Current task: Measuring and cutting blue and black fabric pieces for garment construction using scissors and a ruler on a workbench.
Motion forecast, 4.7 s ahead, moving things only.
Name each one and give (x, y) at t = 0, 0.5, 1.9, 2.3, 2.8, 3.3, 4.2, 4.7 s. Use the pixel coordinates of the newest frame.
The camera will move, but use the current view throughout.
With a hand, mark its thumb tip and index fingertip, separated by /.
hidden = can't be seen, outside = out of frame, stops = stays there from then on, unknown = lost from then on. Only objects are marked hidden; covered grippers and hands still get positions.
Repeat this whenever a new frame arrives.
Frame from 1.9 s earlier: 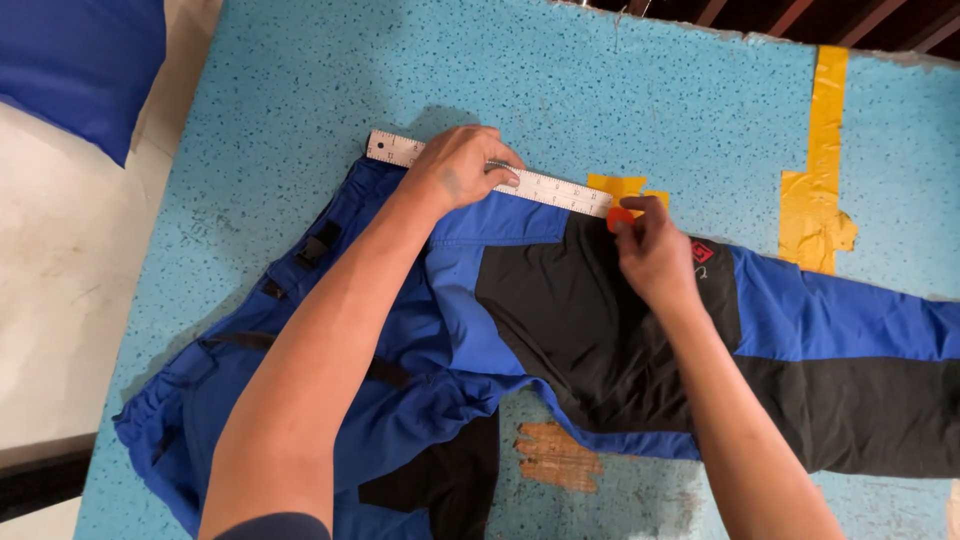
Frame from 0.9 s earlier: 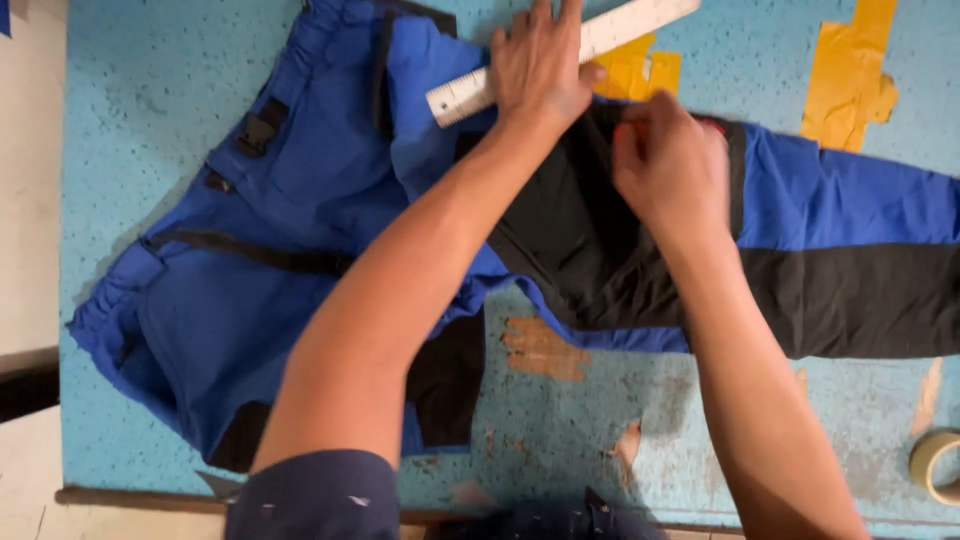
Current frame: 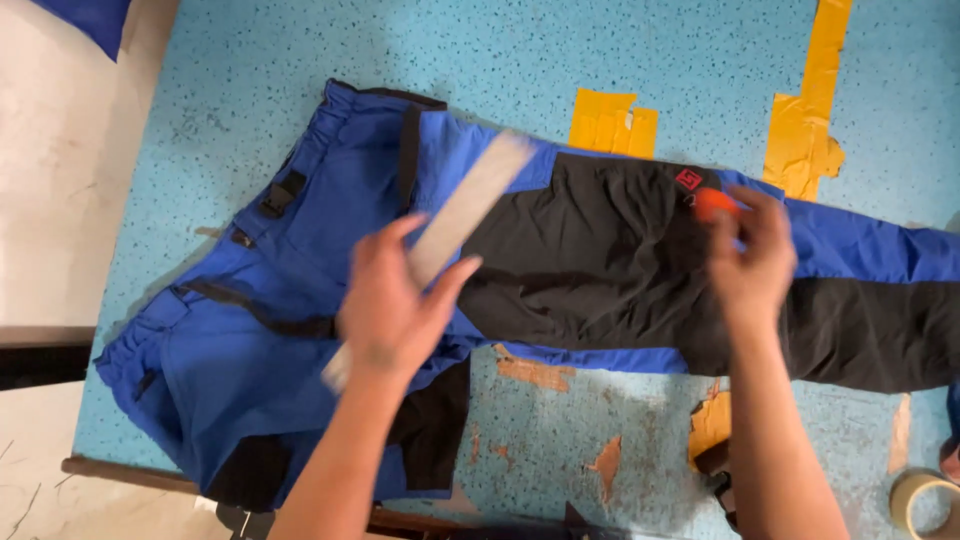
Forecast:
metal ruler: (427, 258) (566, 154) (367, 324) (312, 376) (415, 432) (430, 510) (452, 414) (461, 417)
orange tailor's chalk: (714, 206) (603, 164) (618, 418) (616, 420) (594, 368) (596, 260) (615, 308) (640, 368)
blue and black trousers with belt: (345, 285) (363, 286) (364, 313) (364, 313) (358, 309) (366, 309) (370, 320) (372, 316)
left hand: (475, 260)/(421, 223) (589, 158)/(569, 141) (367, 293)/(366, 279) (307, 379)/(305, 360) (410, 430)/(410, 428) (436, 524)/(446, 485) (513, 432)/(450, 388) (497, 424)/(465, 398)
right hand: (720, 215)/(731, 198) (608, 164)/(615, 157) (631, 409)/(612, 347) (629, 407)/(611, 345) (613, 359)/(595, 315) (612, 249)/(601, 240) (635, 299)/(613, 266) (657, 358)/(646, 297)

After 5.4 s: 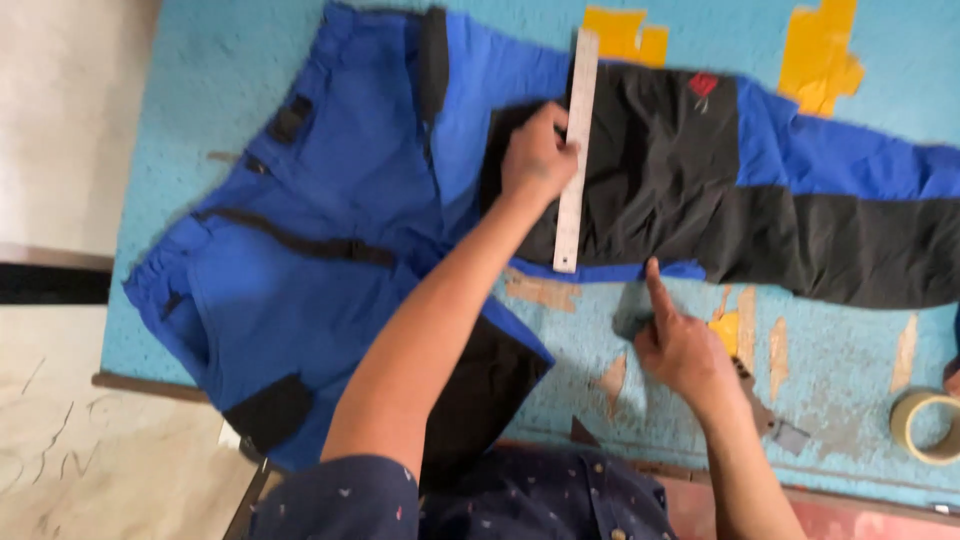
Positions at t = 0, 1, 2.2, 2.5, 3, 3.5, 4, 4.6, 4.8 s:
metal ruler: (576, 150) (585, 164) (586, 163) (587, 161) (573, 158) (611, 350) stops
orange tailor's chalk: hidden (647, 283) (615, 76) (611, 81) (604, 378) stops
left hand: (569, 151)/(565, 135) (583, 159)/(577, 136) (577, 155)/(570, 140) (575, 155)/(569, 141) (569, 169)/(567, 151) (599, 252)/(601, 250) (596, 127)/(612, 84) (610, 193)/(611, 129) (601, 217)/(594, 156)
right hand: (648, 341)/(650, 266) (650, 275)/(643, 245) (620, 74)/(625, 62) (612, 86)/(620, 78) (617, 387)/(618, 362) (601, 315)/(599, 280) (556, 326)/(577, 272) (723, 382)/(743, 343) outside

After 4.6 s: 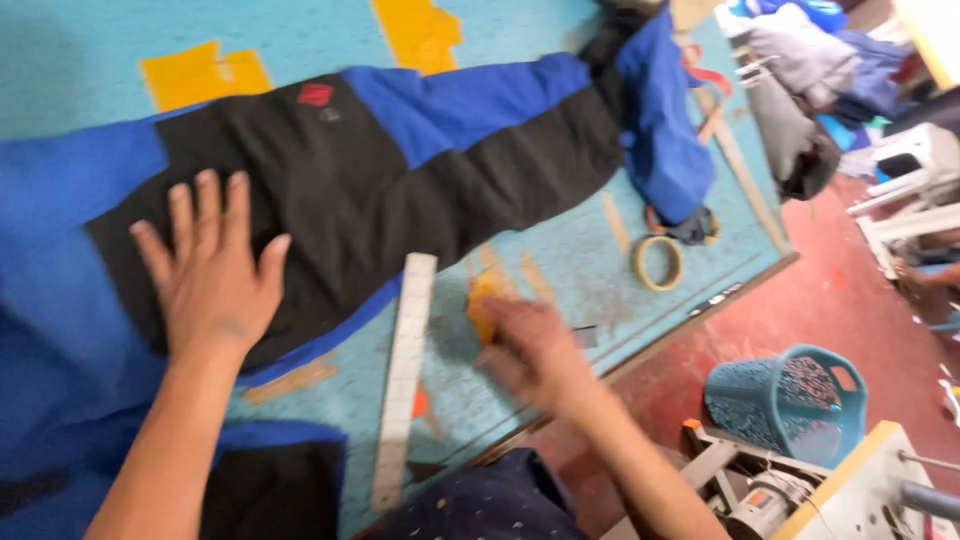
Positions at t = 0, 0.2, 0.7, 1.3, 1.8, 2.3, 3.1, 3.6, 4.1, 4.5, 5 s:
large tailor's scissors: (690, 225) (690, 225) (686, 216) (564, 303) (362, 446) (315, 449) (302, 426) (288, 413) (302, 398) (287, 376) (278, 351)
left hand: (282, 243)/(238, 181) (294, 268)/(248, 212) (317, 297)/(278, 251) (299, 325)/(287, 297) (282, 347)/(288, 326) (270, 352)/(270, 316) (272, 345)/(252, 303) (269, 343)/(235, 297) (271, 336)/(230, 293) (270, 337)/(225, 292) (271, 333)/(220, 288)
right hand: (487, 348)/(483, 305) (669, 242)/(666, 232) (690, 223)/(700, 229) (645, 362)/(623, 334) (414, 462)/(420, 464) (370, 461)/(379, 465) (357, 449)/(363, 447) (350, 439)/(351, 439) (354, 428)/(350, 423) (338, 400)/(340, 396) (329, 371)/(335, 372)

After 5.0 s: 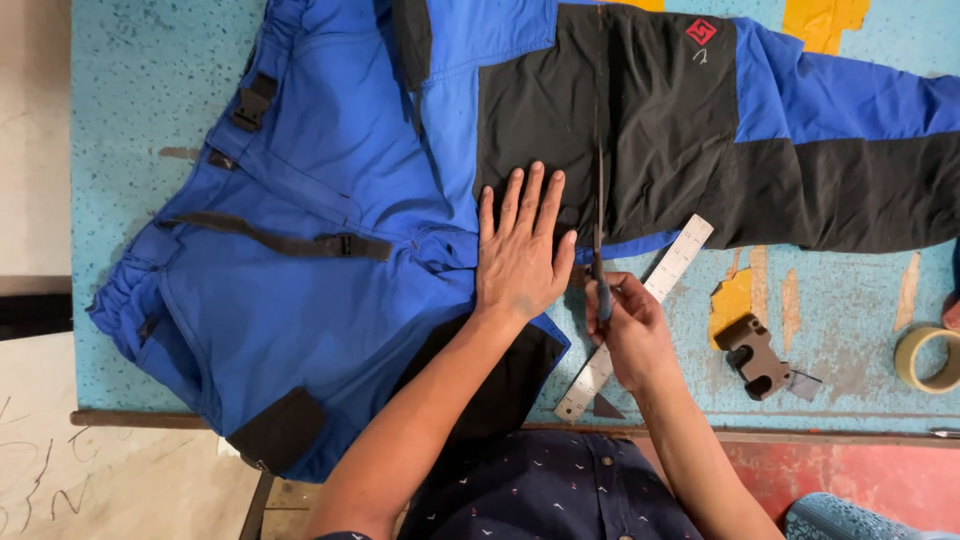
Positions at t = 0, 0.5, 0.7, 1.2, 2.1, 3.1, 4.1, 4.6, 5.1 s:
large tailor's scissors: (598, 247) (603, 221) (603, 213) (603, 181) (604, 110) (606, 63) (604, 47) (794, 297) (873, 336)
cut-off trouser leg with red logo: hidden hidden hidden hidden hidden hidden (810, 131) (810, 131) (891, 136)
left hand: (575, 229)/(561, 171) (572, 113)/(567, 56) (569, 112)/(564, 55) (567, 112)/(559, 52) (567, 110)/(556, 46) (565, 112)/(554, 45) (564, 117)/(554, 46) (589, 102)/(566, 43) (705, 17)/outside
right hand: (592, 286)/(591, 290) (602, 260)/(599, 269) (599, 261)/(600, 272) (600, 222)/(599, 230) (598, 152)/(597, 164) (600, 99)/(598, 119) (592, 86)/(593, 93) (768, 334)/(774, 313) (834, 380)/(856, 360)

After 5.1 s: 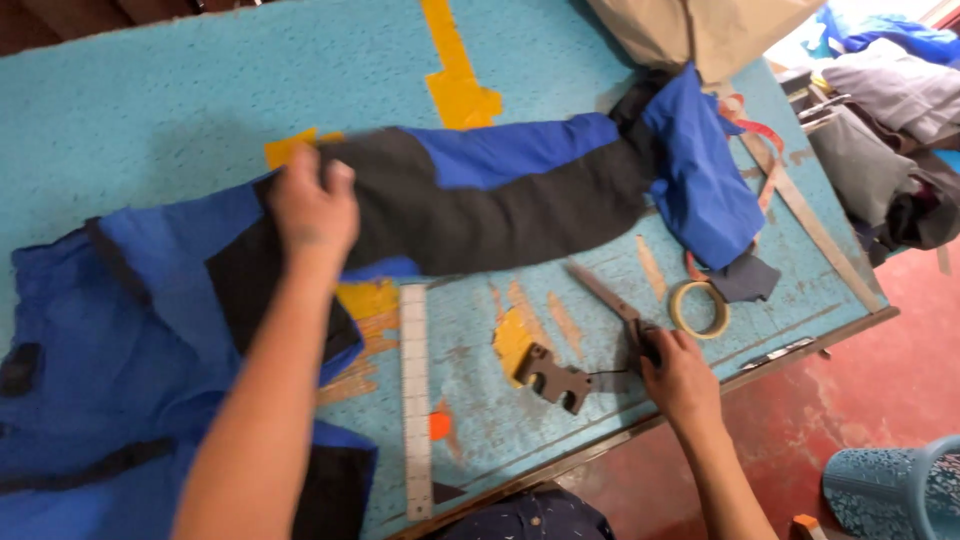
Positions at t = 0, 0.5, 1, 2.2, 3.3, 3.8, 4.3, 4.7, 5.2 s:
blue and black trousers with belt: (158, 390) (158, 390) (158, 390) (158, 390) (158, 390) (158, 390) (158, 390) (221, 404) (245, 293)
cut-off trouser leg with red logo: (480, 195) (530, 183) (592, 167) outside (802, 463) hidden hidden hidden hidden
crumpled blue and black fabric offcut: (693, 165) (677, 142) (665, 262) outside (855, 509) hidden hidden hidden hidden
right hand: (642, 364)/(649, 339) (690, 222)/(711, 186) (685, 219)/(661, 203) outside (853, 461)/(835, 439) unknown

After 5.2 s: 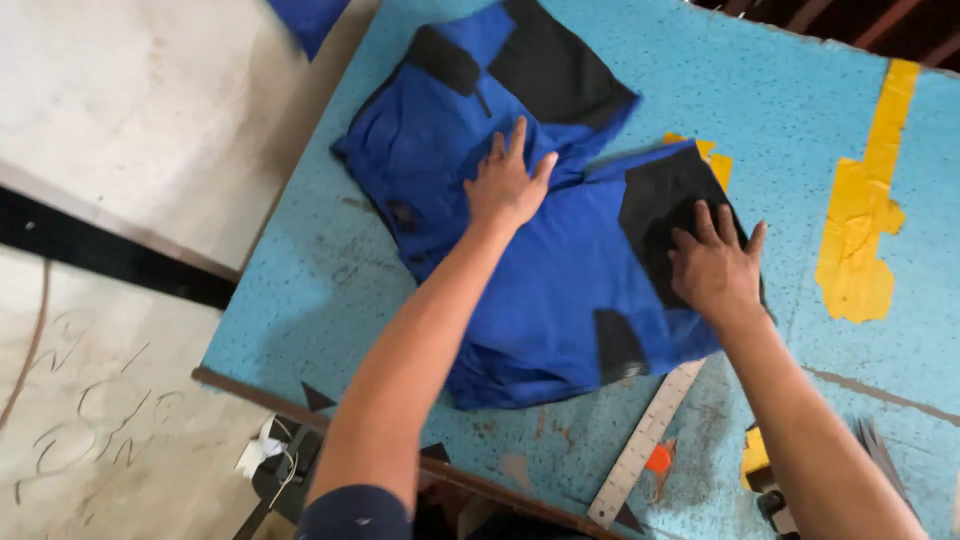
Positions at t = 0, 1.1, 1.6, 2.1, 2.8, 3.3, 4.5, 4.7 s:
blue and black trousers with belt: (533, 218) (636, 177) (636, 94) (614, 140) (570, 210) (561, 222) stops
left hand: (549, 159)/(522, 123) (360, 131)/(385, 87) unknown

